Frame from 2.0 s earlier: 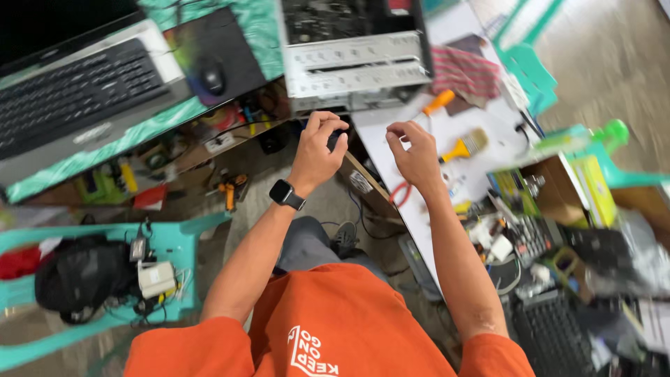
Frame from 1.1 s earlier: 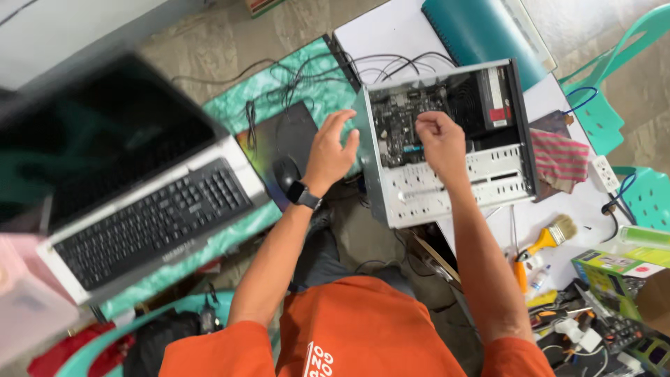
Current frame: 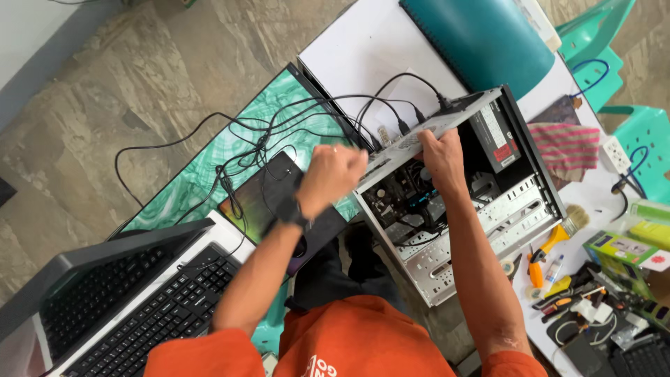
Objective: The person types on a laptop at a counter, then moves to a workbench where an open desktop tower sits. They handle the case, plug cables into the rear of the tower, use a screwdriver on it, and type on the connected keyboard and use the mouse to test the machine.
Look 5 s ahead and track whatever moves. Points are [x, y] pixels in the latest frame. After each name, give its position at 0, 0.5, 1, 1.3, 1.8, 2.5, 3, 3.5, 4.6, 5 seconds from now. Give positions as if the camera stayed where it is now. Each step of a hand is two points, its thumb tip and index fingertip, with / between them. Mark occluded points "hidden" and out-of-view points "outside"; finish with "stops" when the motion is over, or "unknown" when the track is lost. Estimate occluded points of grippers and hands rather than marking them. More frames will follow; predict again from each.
open desktop computer tower: [455, 199] [456, 200] [449, 193] [449, 193] [434, 173] [428, 157] [433, 141] [419, 126] [401, 123] [392, 117]
left hand: [362, 154]/[349, 177] [378, 142]/[374, 148] [349, 110]/[346, 112] [339, 134]/[339, 130] [325, 153]/[328, 144] [369, 201]/[338, 176] [352, 187]/[326, 158] [340, 172]/[308, 139] [311, 157]/[295, 128] [297, 168]/[264, 154]
right hand: [422, 130]/[423, 126] [424, 135]/[435, 124] [437, 145]/[439, 147] [488, 151]/[494, 147] [494, 152]/[526, 141] [503, 123]/[504, 103] [521, 116]/[526, 97] [496, 101]/[519, 89] [407, 144]/[404, 77] [371, 148]/[348, 95]

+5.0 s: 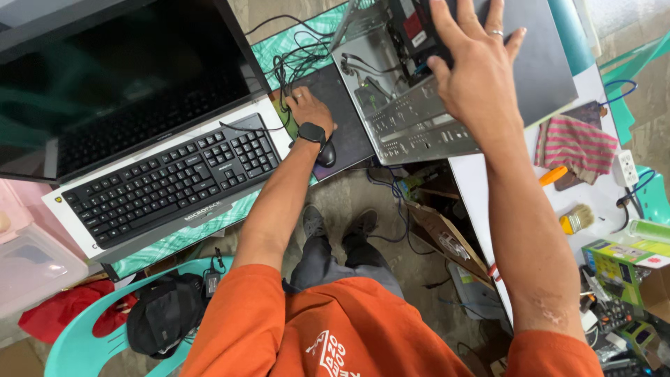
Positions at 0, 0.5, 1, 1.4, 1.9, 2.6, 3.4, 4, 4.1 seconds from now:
open desktop computer tower: [440, 79] [433, 87] [435, 92] [410, 97] [439, 60] [439, 60] [439, 60] hidden hidden
black power cord with plug: hidden hidden hidden hidden hidden [351, 150] [318, 159] [311, 160] [311, 159]
left hand: [334, 111]/[307, 89] [325, 113]/[311, 75] [396, 162]/[362, 91] [373, 143]/[362, 102] [327, 185]/[328, 179] [325, 204]/[326, 197] [318, 204]/[318, 197] [314, 215]/[313, 208] [314, 223]/[312, 216]
right hand: [431, 66]/outside [409, 67]/[408, 17] unknown

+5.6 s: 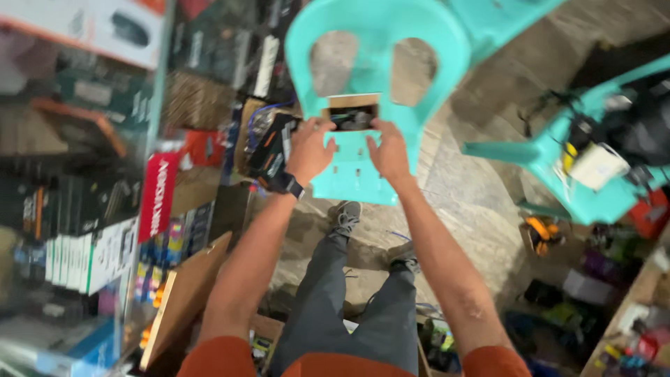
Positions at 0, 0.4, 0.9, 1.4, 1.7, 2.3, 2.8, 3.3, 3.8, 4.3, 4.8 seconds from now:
small green cardboard box: [352, 113] [355, 120] [283, 120] [249, 127] [246, 139] [239, 138] [239, 138] [239, 138] [239, 138] [239, 138] hidden
teal plastic chair: [368, 94] [368, 94] [368, 94] [368, 94] [368, 94] [368, 94] [386, 113] [407, 179] [481, 225] [491, 258] [465, 243]
left hand: [341, 133]/[340, 116] [314, 160]/[311, 146] [324, 146]/[290, 119] [279, 144]/[270, 132] [275, 146]/[276, 139] [291, 118]/[283, 97] [336, 94]/[342, 71] [441, 128]/[449, 76] [498, 192]/[506, 187] [451, 231]/[448, 220] [429, 213]/[450, 197]
right hand: [361, 128]/[368, 105] [363, 105]/[357, 95] [303, 107]/[300, 96] [262, 136]/[259, 124] [255, 140]/[250, 134] [297, 82]/[298, 73] [348, 17]/[344, 15] [359, 113]/[367, 100] [418, 209]/[428, 181] [414, 283]/[416, 260] [451, 270]/[461, 261]

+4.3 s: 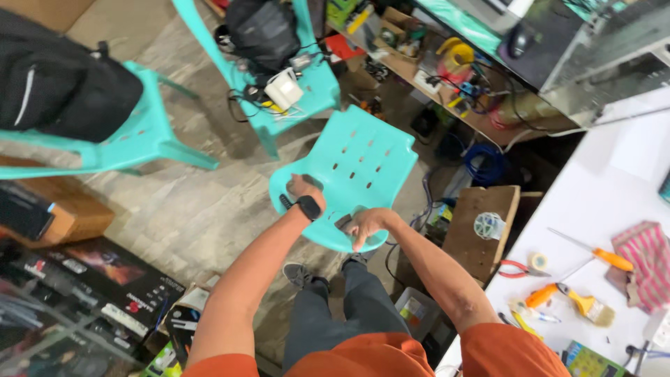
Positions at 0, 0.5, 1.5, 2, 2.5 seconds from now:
teal plastic chair: [345, 183] [334, 197] [340, 181] [340, 181] hidden
long orange-handled screwdriver: [609, 258] [609, 258] [609, 258] [609, 258] [564, 272]
left hand: [323, 203]/[318, 200] [305, 216]/[301, 192] [485, 121]/[483, 111] [533, 160]/[533, 156] [524, 181]/[521, 182]
right hand: [349, 255]/[339, 241] [351, 216]/[353, 201] [497, 137]/[507, 124] [538, 175]/[546, 174] [517, 260]/[529, 277]

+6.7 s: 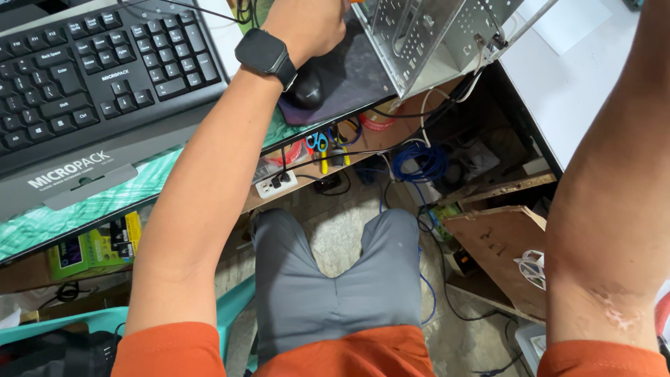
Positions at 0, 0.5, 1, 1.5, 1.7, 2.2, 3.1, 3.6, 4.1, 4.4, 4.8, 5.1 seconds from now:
long orange-handled screwdriver: hidden [332, 7] [302, 28] [352, 30] [341, 23] [353, 44] stops

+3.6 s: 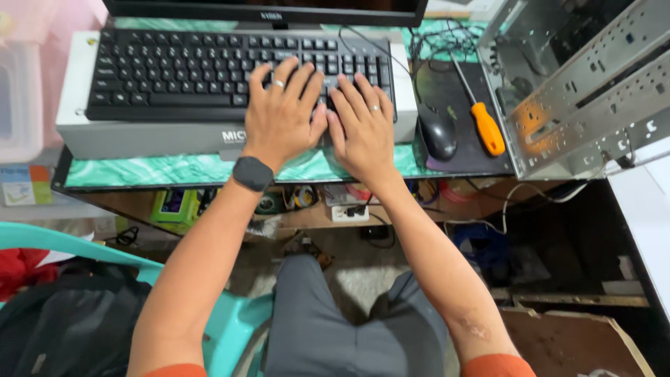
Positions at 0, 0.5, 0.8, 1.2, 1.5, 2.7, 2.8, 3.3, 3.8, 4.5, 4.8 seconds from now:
left hand: [322, 107]/[319, 74] [319, 105]/[318, 69] [322, 104]/[321, 68] [326, 104]/[322, 66] [325, 105]/[322, 65] [325, 105]/[328, 66] [326, 105]/[329, 65] [327, 104]/[324, 59] [326, 106]/[322, 68] [339, 112]/[327, 80] [348, 122]/[325, 82]
right hand: [331, 115]/[334, 91] [329, 113]/[333, 89] [333, 113]/[336, 90] [335, 113]/[338, 88] [334, 113]/[337, 89] [334, 114]/[336, 92] [334, 114]/[336, 92] [335, 114]/[336, 92] [335, 114]/[337, 92] [380, 66]/[408, 45] [389, 46]/[412, 45]

